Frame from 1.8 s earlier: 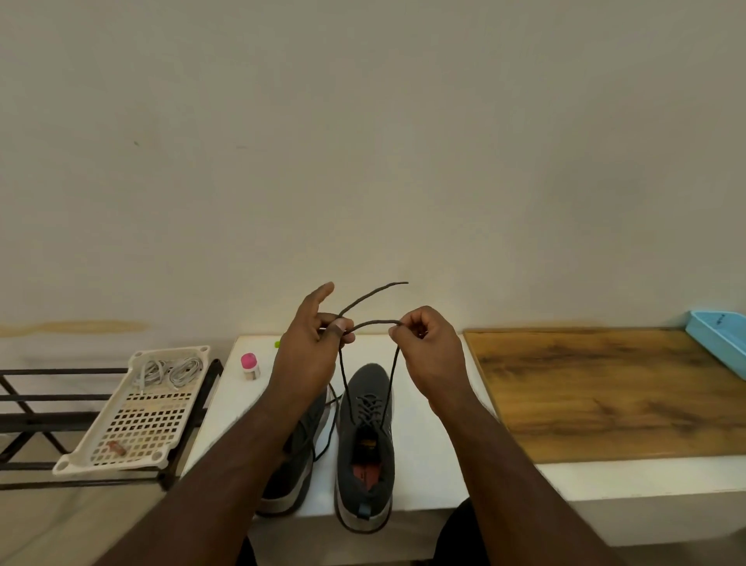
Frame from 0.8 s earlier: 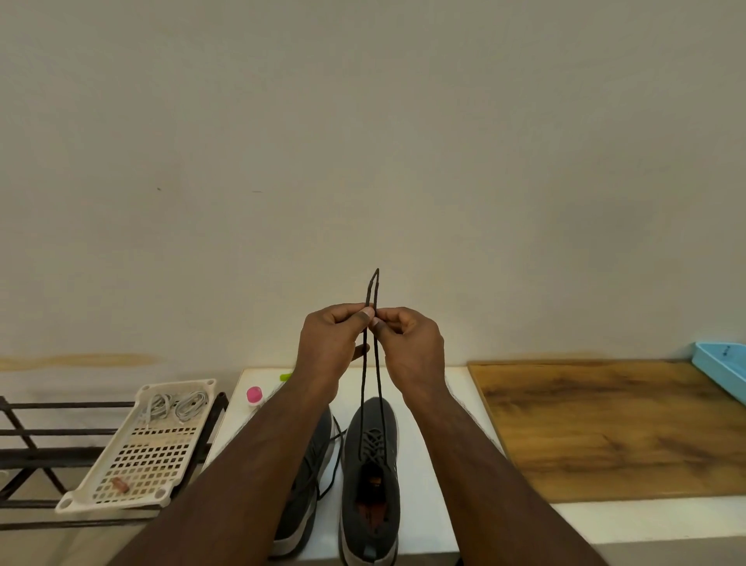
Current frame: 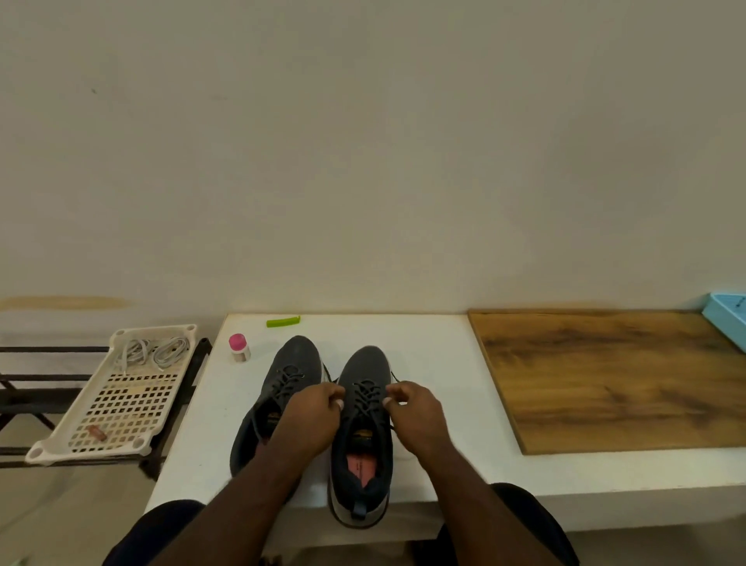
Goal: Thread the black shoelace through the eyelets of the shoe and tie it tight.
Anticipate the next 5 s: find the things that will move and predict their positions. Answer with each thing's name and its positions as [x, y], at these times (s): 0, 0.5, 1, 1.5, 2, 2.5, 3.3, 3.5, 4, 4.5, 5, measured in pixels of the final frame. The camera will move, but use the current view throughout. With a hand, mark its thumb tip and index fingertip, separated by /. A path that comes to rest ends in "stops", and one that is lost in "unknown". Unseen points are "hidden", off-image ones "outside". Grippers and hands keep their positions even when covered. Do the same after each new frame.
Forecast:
left hand: [338, 397]/[346, 389] [346, 384]/[353, 372] [352, 382]/[361, 380] [348, 385]/[356, 381] [347, 385]/[354, 384] [348, 387]/[359, 381] [346, 384]/[350, 387] [347, 384]/[353, 385] [346, 385]/[350, 382] [349, 396]/[363, 393] [347, 393]/[356, 393]
right hand: [388, 398]/[385, 389] [381, 383]/[371, 373] [379, 386]/[373, 387] [378, 386]/[373, 388] [381, 383]/[373, 383] [379, 389]/[371, 385] [382, 382]/[375, 387] [378, 389]/[370, 389] [382, 385]/[378, 385] [373, 397]/[365, 393] [379, 397]/[370, 396]

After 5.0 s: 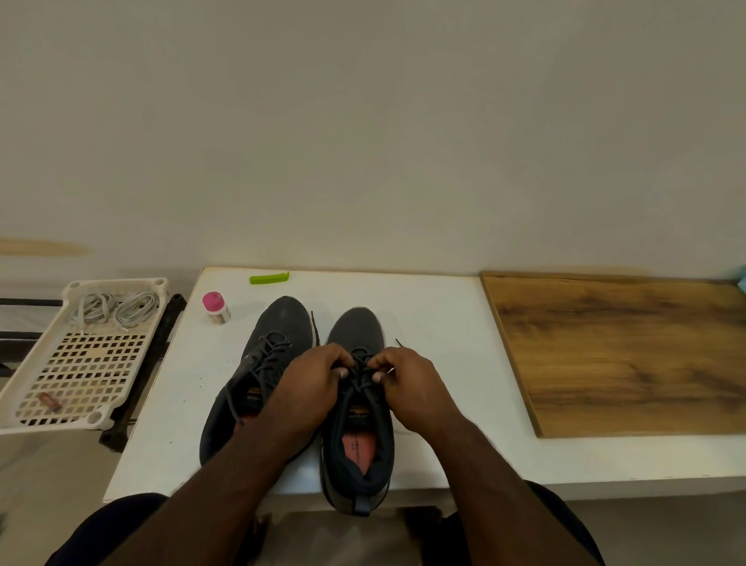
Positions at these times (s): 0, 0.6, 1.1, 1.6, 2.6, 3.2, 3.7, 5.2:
black shoelace: [361, 376] [362, 372] [361, 367] [362, 370] [361, 369] [361, 369] [360, 373] [368, 355]
left hand: [343, 368]/[353, 369] [341, 363]/[349, 369] [341, 356]/[348, 362] [343, 371]/[357, 361] [342, 364]/[349, 368] [344, 363]/[350, 365] [329, 376]/[341, 375] [324, 248]/[350, 268]
right hand: [379, 373]/[369, 372] [384, 363]/[377, 369] [380, 359]/[378, 367] [378, 378]/[368, 371] [383, 371]/[376, 375] [378, 372]/[375, 371] [398, 392]/[382, 382] [435, 243]/[401, 240]

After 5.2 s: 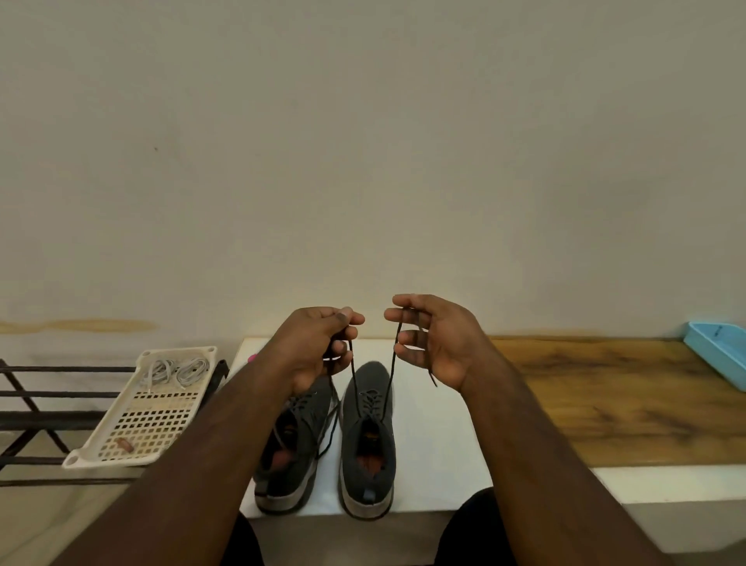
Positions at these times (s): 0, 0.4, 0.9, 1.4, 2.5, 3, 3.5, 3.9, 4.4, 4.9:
black shoelace: [375, 371] [376, 355] [375, 329] [380, 323] [350, 373] [357, 388] [357, 372] [352, 366] stops
left hand: [349, 309]/[364, 320] [348, 288]/[372, 286] [367, 253]/[380, 256] [381, 247]/[389, 245] [325, 305]/[331, 307] [344, 326]/[350, 329] [356, 309]/[366, 314] [359, 307]/[371, 317] [361, 305]/[376, 315] [356, 297]/[371, 312]
right hand: [410, 303]/[392, 303] [402, 274]/[392, 278] [384, 267]/[395, 255] [384, 259]/[391, 257] [380, 419]/[396, 394] [387, 406]/[386, 386] [366, 304]/[359, 303] [370, 301]/[365, 299] [368, 295]/[368, 278] [372, 288]/[366, 264]

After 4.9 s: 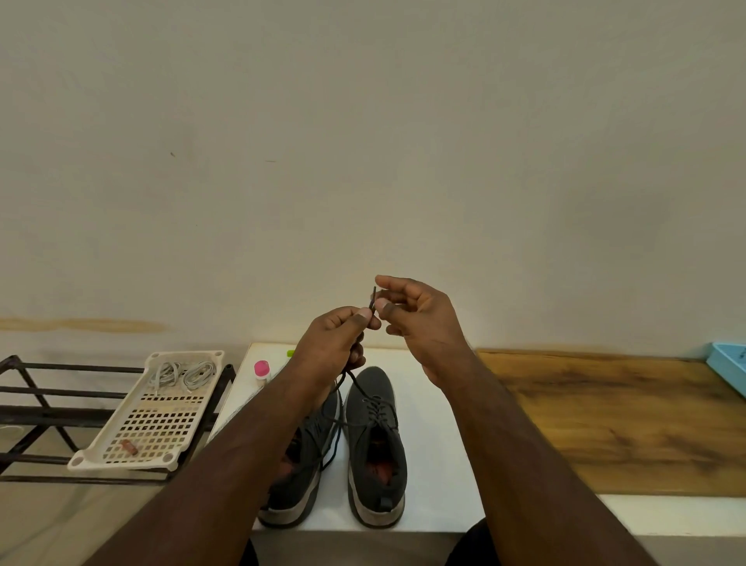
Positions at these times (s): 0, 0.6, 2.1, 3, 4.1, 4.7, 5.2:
black shoelace: [356, 376] [356, 383] [348, 359] [382, 404] stops
left hand: [365, 309]/[380, 326] [368, 311]/[383, 331] [311, 322]/[324, 325] [367, 409]/[377, 403] [371, 393]/[376, 398] [381, 403]/[381, 407] [379, 393]/[376, 406]
right hand: [382, 301]/[377, 276] [389, 306]/[378, 310] [368, 368]/[363, 365] [392, 403]/[393, 408] [379, 409]/[379, 385] [391, 407]/[388, 398] [386, 409]/[379, 399]

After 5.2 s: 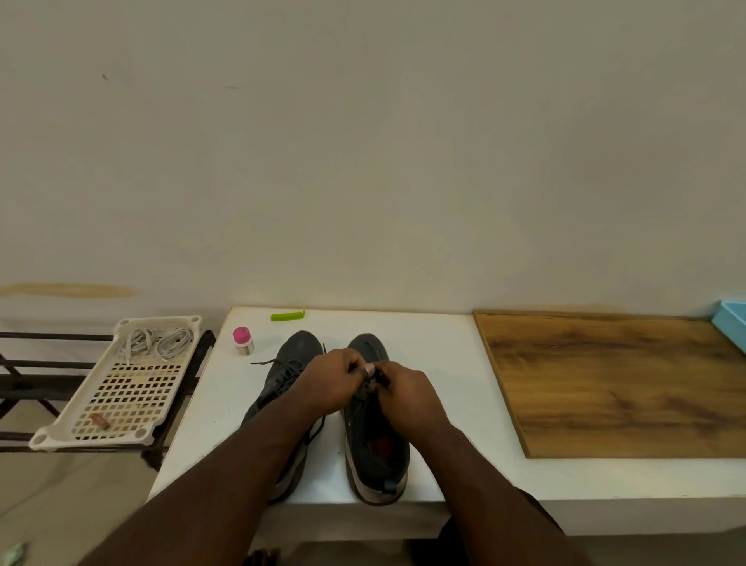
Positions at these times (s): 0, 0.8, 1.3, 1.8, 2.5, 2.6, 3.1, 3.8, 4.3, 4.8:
black shoelace: [372, 375] [371, 376] [372, 377] [383, 375] [393, 391] [394, 393] [383, 398] [383, 395] [382, 350] [383, 362]
left hand: [369, 364]/[365, 377] [367, 364]/[363, 379] [367, 363]/[357, 379] [372, 364]/[362, 382] [341, 392]/[339, 395] [341, 389]/[337, 392] [357, 394]/[353, 392] [344, 387]/[338, 391] [373, 282]/[386, 291] [382, 228]/[409, 293]
right hand: [377, 380]/[369, 368] [366, 388]/[372, 353] [374, 387]/[379, 374] [405, 348]/[398, 344] [474, 370]/[477, 374] [477, 365]/[478, 371] [418, 390]/[416, 382] [413, 388]/[414, 393] [395, 280]/[383, 281] [382, 294]/[374, 299]

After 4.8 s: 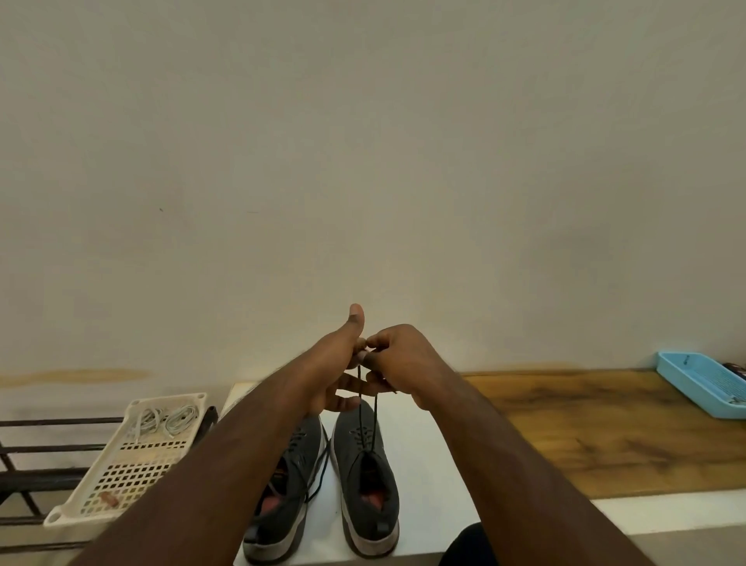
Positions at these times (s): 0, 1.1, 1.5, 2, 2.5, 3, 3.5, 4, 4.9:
black shoelace: [368, 403] [362, 398] [363, 396] [374, 412] [373, 418] [367, 440] [367, 443] [365, 441] [363, 446]
left hand: [362, 306]/[384, 350] [376, 340]/[387, 354] [371, 337]/[380, 351] [372, 403]/[382, 409] [366, 420]/[379, 418] [374, 441]/[375, 435] [366, 436]/[377, 424] [357, 443]/[368, 438] [360, 457]/[366, 458]
right hand: [366, 353]/[360, 357] [397, 329]/[383, 330] [382, 340]/[377, 359] [391, 399]/[392, 399] [379, 399]/[360, 407] [377, 435]/[380, 433] [368, 443]/[373, 450] [368, 439]/[369, 447] [371, 456]/[362, 458]

